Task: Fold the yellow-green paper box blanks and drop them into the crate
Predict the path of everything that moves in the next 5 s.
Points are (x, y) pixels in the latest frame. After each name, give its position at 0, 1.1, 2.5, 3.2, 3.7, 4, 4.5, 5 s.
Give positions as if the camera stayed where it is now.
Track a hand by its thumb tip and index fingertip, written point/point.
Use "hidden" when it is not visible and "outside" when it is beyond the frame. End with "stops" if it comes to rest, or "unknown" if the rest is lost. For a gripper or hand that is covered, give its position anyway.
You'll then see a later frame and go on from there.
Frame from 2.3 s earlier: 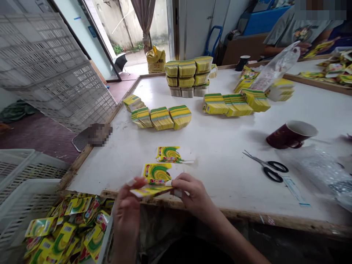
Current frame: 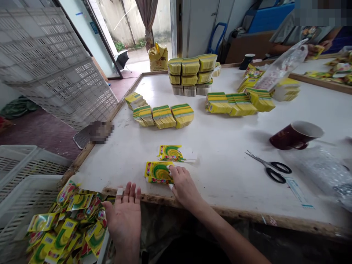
yellow-green paper box blank: (161, 172) (151, 193) (173, 203) (163, 198) (166, 199) (78, 204) hidden hidden
yellow-green paper box blank: hidden (163, 171) (163, 171) (163, 171) (163, 171) (161, 173) (155, 184) (148, 193)
left hand: (103, 198)/(122, 186) (156, 196)/(147, 180) (180, 211)/(169, 190) (165, 206)/(155, 183) (168, 210)/(161, 181) (71, 214)/(93, 195) (118, 199)/(131, 185) (140, 205)/(146, 187)
right hand: (175, 185)/(166, 170) (168, 196)/(157, 196) (170, 195)/(163, 182) (172, 206)/(160, 202) (173, 212)/(163, 191) (170, 186)/(167, 169) (170, 198)/(163, 174) (160, 206)/(160, 196)

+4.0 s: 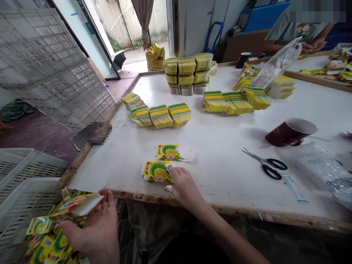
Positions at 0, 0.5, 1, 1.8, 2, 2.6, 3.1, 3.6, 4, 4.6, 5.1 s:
yellow-green paper box blank: (159, 172) (153, 183) (145, 193) (165, 196) (170, 200) (164, 199) (151, 191) (70, 237) stops
yellow-green paper box blank: hidden (159, 169) (159, 169) (159, 169) (159, 169) (159, 169) (159, 169) (159, 175) (144, 196) (150, 189) (155, 187)
left hand: (69, 215)/(92, 196) (116, 199)/(130, 185) (137, 204)/(144, 187) (173, 203)/(159, 182) (174, 205)/(165, 185) (166, 207)/(159, 185) (150, 201)/(139, 180) (110, 196)/(124, 186) (125, 197)/(138, 184) (143, 190)/(144, 180) (148, 191)/(147, 186)
right hand: (169, 186)/(165, 168) (169, 197)/(161, 173) (158, 206)/(158, 195) (170, 189)/(176, 164) (163, 194)/(159, 185) (172, 202)/(158, 188) (166, 200)/(165, 171) (176, 187)/(167, 170) (167, 207)/(159, 182) (160, 207)/(161, 191) (169, 199)/(164, 196)

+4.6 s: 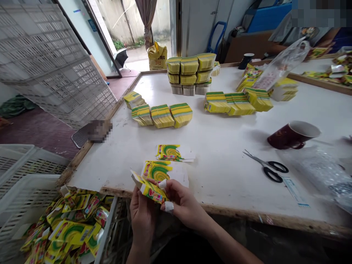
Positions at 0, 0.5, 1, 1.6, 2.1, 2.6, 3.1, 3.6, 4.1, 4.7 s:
yellow-green paper box blank: (151, 189) (156, 187) (160, 193) (172, 202) (164, 194) (165, 201) (162, 196) hidden hidden hidden
left hand: (143, 190)/(144, 179) (148, 190)/(147, 185) (155, 212)/(144, 178) (180, 209)/(170, 185) (167, 201)/(158, 179) (166, 209)/(162, 181) (167, 204)/(156, 181) (87, 200)/(107, 190) (131, 192)/(134, 184) (132, 191)/(133, 184)
right hand: (160, 208)/(161, 191) (168, 200)/(164, 196) (178, 189)/(169, 194) (168, 193)/(162, 181) (172, 197)/(157, 185) (177, 212)/(167, 204) (169, 201)/(165, 175) (174, 186)/(165, 174) (176, 182)/(166, 170) (175, 182)/(168, 166)

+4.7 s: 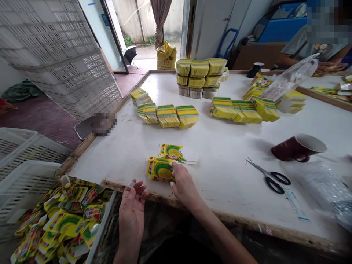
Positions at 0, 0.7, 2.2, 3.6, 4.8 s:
yellow-green paper box blank: (163, 169) (150, 190) (163, 199) (57, 242) (57, 242)
yellow-green paper box blank: hidden (163, 169) (163, 169) (153, 185) (167, 194)
left hand: (134, 187)/(135, 180) (138, 196)/(145, 185) (168, 208)/(161, 184) (129, 194)/(138, 182) (174, 204)/(165, 179)
right hand: (176, 183)/(170, 166) (158, 204)/(159, 194) (177, 204)/(160, 187) (169, 200)/(165, 176) (174, 193)/(173, 173)

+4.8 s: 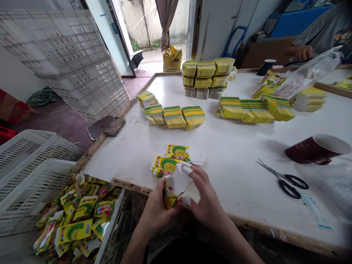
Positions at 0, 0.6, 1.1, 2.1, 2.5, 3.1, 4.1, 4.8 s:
yellow-green paper box blank: (168, 166) (168, 166) (168, 166) (156, 182) (154, 188) (165, 195) (171, 193) (106, 191)
left hand: (180, 203)/(171, 178) (179, 200)/(169, 176) (176, 208)/(166, 179) (128, 193)/(142, 178) (138, 197)/(155, 180) (174, 214)/(162, 176) (172, 200)/(165, 180) (103, 199)/(113, 177)
right hand: (180, 191)/(179, 171) (175, 200)/(164, 181) (179, 206)/(171, 205) (171, 197)/(168, 172) (161, 205)/(162, 188) (176, 200)/(169, 204) (179, 196)/(167, 177) (174, 185)/(174, 165)

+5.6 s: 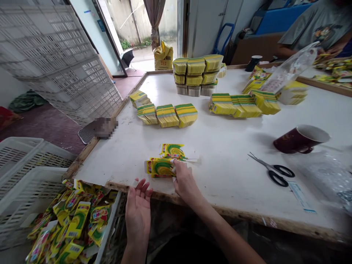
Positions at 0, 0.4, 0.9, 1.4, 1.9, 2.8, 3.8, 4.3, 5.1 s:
yellow-green paper box blank: (162, 167) (159, 171) (152, 186) (163, 191) (175, 197) (172, 198) (82, 203) stops
yellow-green paper box blank: hidden hidden (164, 165) (164, 165) (164, 165) (164, 165) (142, 193) (155, 183) (167, 192)
left hand: (131, 185)/(138, 180) (136, 186)/(135, 177) (139, 198)/(150, 179) (171, 209)/(158, 173) (178, 205)/(173, 187) (174, 214)/(173, 191) (118, 205)/(140, 176) (139, 184)/(148, 174) (178, 214)/(165, 183)
right hand: (178, 179)/(170, 162) (170, 189)/(171, 170) (162, 199)/(163, 190) (174, 196)/(168, 201) (172, 187)/(166, 174) (176, 217)/(168, 200) (161, 211)/(159, 183) (161, 198)/(165, 188) (179, 194)/(174, 200)

